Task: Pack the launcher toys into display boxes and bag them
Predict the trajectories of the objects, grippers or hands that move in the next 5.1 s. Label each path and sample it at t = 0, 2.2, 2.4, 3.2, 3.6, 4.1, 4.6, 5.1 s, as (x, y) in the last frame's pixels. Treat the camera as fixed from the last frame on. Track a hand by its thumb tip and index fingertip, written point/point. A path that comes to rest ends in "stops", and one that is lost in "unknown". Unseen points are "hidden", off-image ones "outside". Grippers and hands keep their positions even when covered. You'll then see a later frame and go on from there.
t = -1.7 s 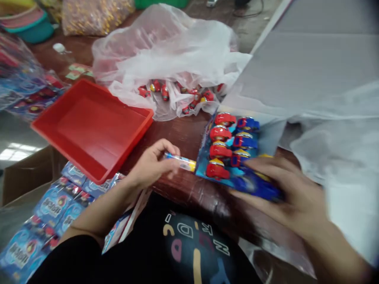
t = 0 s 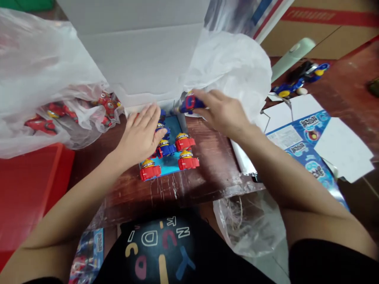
blue launcher toy: (191, 103) hidden hidden (173, 118) stops
blue launcher toy: hidden hidden hidden hidden hidden (150, 221) (160, 207) (157, 219)
small candy tube with yellow end: hidden hidden hidden (56, 225) (56, 224) (123, 226) (130, 219) (133, 229)

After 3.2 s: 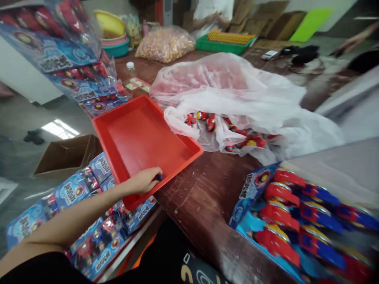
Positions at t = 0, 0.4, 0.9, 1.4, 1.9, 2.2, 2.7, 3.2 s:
blue launcher toy: hidden hidden outside outside outside outside (318, 272) (333, 283)
small candy tube with yellow end: (159, 177) (212, 204) outside (260, 275) outside outside hidden hidden
left hand: (158, 181)/(160, 180) (213, 205)/(205, 194) outside outside/(263, 271) outside/(272, 277) outside/(321, 272) (282, 250)/(307, 258) (307, 276)/(335, 280)

